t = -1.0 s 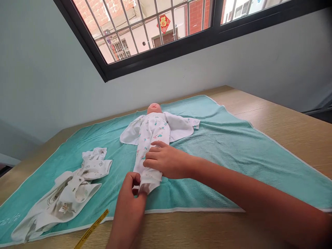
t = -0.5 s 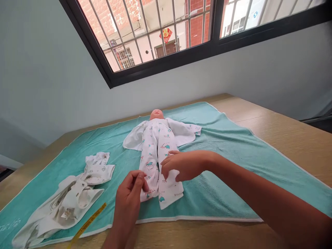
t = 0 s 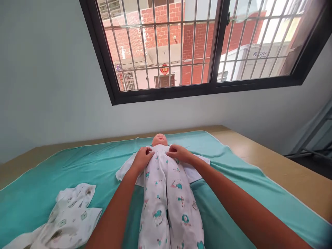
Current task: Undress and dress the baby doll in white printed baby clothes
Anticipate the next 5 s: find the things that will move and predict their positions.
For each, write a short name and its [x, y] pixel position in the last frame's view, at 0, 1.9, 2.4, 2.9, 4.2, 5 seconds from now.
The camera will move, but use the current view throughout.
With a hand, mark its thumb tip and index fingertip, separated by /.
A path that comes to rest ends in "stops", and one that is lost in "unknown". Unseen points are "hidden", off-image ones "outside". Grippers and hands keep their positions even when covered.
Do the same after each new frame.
white baby pants with teal print: [166, 197] [165, 185] [164, 198] stops
left hand: [153, 152]/[153, 152] [151, 160]/[153, 158] [137, 159]/[135, 155] unknown

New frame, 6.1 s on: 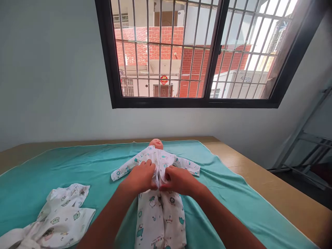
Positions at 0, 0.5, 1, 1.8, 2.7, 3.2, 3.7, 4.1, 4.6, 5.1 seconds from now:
left hand: [157, 184]/[155, 175] [152, 179]/[153, 182] [155, 185]/[154, 193] [158, 168]/[157, 168] [163, 165]/[160, 166] [162, 165]/[159, 166] [162, 165]/[158, 166] [161, 164]/[158, 168] [160, 167]/[156, 162] [162, 166]/[155, 162]
right hand: [162, 186]/[169, 180] [160, 179]/[167, 186] [160, 177]/[163, 176] [160, 171]/[163, 170] [160, 168]/[161, 167] [159, 165]/[161, 167] [161, 166]/[160, 167] [158, 168]/[159, 168] [160, 166]/[159, 166] [159, 171]/[162, 167]

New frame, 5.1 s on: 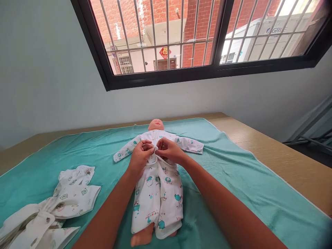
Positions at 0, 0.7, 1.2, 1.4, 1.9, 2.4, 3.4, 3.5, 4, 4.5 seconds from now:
left hand: [157, 148]/[151, 143] [155, 150]/[151, 145] [154, 150]/[149, 145] [157, 151]/[153, 146] [151, 142]/[153, 140] [155, 139]/[156, 140] [154, 133]/[153, 134] stops
right hand: [155, 152]/[159, 148] [154, 150]/[157, 148] [158, 149]/[157, 150] [157, 150]/[156, 151] [159, 137]/[161, 143] [156, 137]/[158, 141] [152, 138]/[157, 138] [153, 138]/[157, 138] [153, 140]/[155, 138] [154, 138]/[154, 138]

